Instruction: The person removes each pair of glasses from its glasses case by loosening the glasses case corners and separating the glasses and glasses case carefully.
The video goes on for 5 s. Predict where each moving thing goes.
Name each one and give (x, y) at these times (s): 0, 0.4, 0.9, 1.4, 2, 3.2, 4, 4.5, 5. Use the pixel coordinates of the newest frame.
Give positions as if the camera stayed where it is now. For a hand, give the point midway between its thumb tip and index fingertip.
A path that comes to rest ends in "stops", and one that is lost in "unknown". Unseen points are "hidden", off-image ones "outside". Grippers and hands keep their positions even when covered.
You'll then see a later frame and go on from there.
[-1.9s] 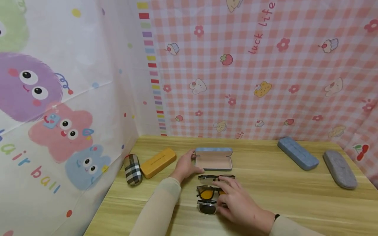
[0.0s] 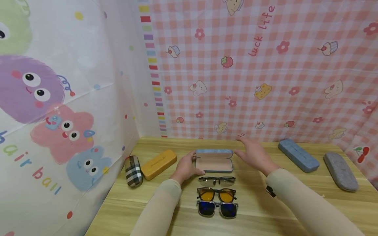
right hand: (231, 143) (220, 146) (216, 149) (215, 152) (215, 154) (214, 157) (214, 159) stops

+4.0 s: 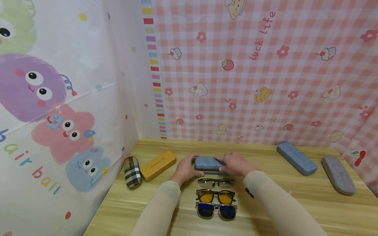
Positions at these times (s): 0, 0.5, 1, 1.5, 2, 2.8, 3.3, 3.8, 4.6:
blue glasses case: (213, 165) (212, 165) (212, 165) (212, 165) (212, 165) (233, 157) (270, 156) (276, 159) (279, 160)
left hand: (200, 162) (200, 162) (201, 163) (201, 163) (201, 163) (200, 163) (198, 162) (187, 170) (156, 168)
right hand: (214, 160) (214, 162) (214, 163) (215, 164) (215, 165) (236, 158) (270, 159) (277, 162) (280, 165)

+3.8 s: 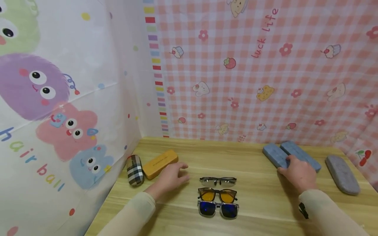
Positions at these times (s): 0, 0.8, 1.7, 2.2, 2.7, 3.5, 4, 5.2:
orange glasses case: (160, 164) (163, 163) (184, 154) (211, 156) (217, 162) stops
left hand: (189, 169) (158, 166) (179, 154) (204, 155) (208, 161) (206, 161) stops
right hand: (279, 162) (282, 165) (271, 164) (250, 159) (231, 159) (223, 162) stops

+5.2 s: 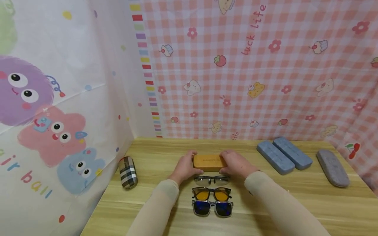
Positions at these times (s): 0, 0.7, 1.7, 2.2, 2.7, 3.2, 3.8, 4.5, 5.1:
right hand: (218, 161) (217, 159) (217, 155) (216, 150) stops

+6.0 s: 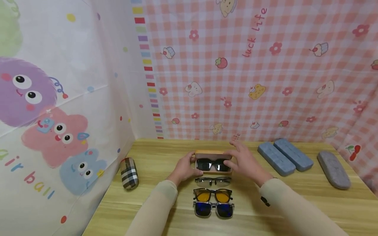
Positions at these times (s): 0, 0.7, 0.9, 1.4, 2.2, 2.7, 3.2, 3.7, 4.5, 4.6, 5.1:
black sunglasses: (213, 165) (212, 164) (212, 164) (212, 164) (213, 163) (232, 164) (251, 179) (256, 204) (257, 212) stops
right hand: (222, 156) (214, 160) (213, 160) (211, 161) (213, 163) (232, 165) (249, 179) (254, 202) (253, 207) stops

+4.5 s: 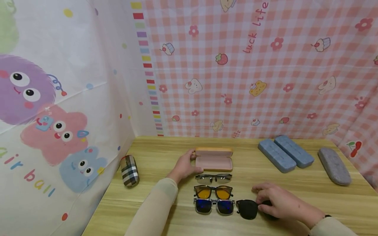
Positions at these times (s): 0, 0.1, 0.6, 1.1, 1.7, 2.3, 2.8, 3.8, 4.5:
right hand: (253, 204) (253, 204) (252, 203) (249, 187) (236, 158) (221, 141) (212, 148) (213, 151) (212, 154)

